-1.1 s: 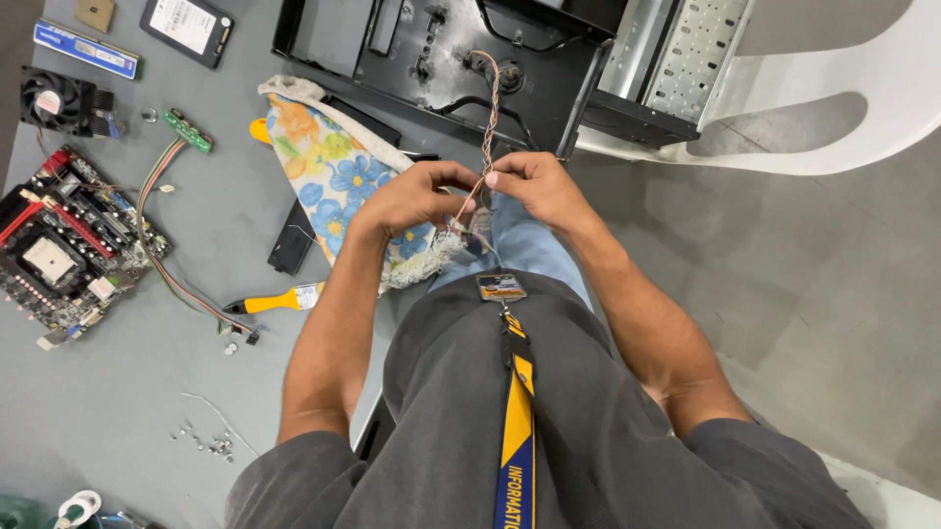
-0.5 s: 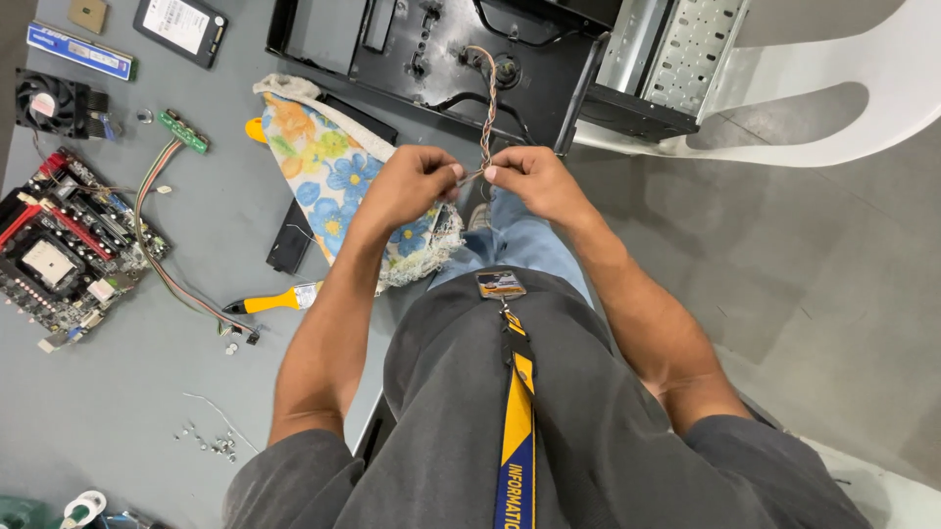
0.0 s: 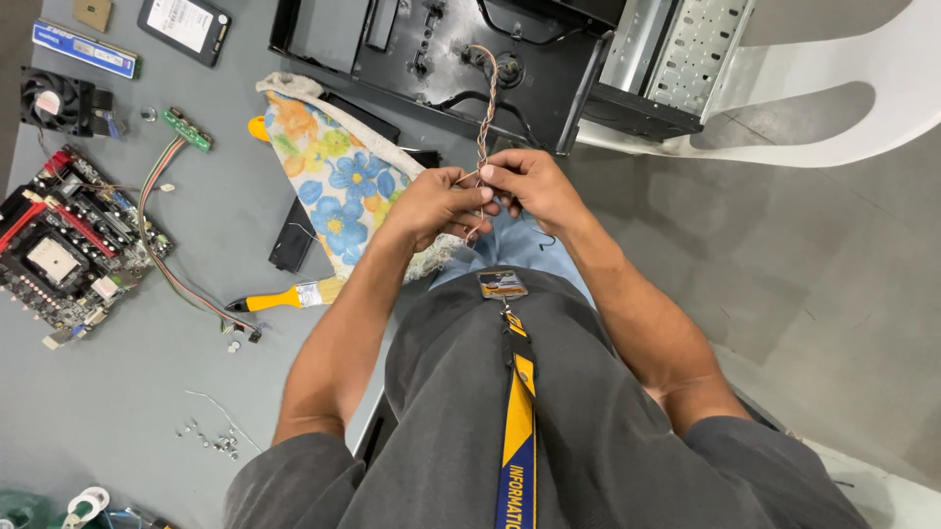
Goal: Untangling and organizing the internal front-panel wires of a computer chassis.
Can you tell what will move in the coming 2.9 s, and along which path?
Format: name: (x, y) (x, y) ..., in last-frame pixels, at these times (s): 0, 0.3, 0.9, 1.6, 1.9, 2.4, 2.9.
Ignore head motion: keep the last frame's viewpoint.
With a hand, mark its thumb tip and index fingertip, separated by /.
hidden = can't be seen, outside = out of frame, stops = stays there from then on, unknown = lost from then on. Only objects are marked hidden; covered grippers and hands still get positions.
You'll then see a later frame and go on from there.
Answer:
twisted front-panel wire bundle: (481, 162) (487, 166) (493, 175) (497, 171) (493, 169) (485, 170) (480, 177)
left hand: (493, 193)/(483, 191) (502, 206)/(490, 207) (496, 156)/(502, 160) (493, 156)/(509, 173) (502, 228)/(507, 199) (488, 221)/(492, 209) (488, 218)/(481, 220)
right hand: (481, 173)/(478, 172) (486, 187)/(486, 186) (499, 198)/(497, 202) (502, 188)/(503, 191) (501, 192)/(499, 196) (497, 194)/(494, 200) (503, 212)/(484, 202)

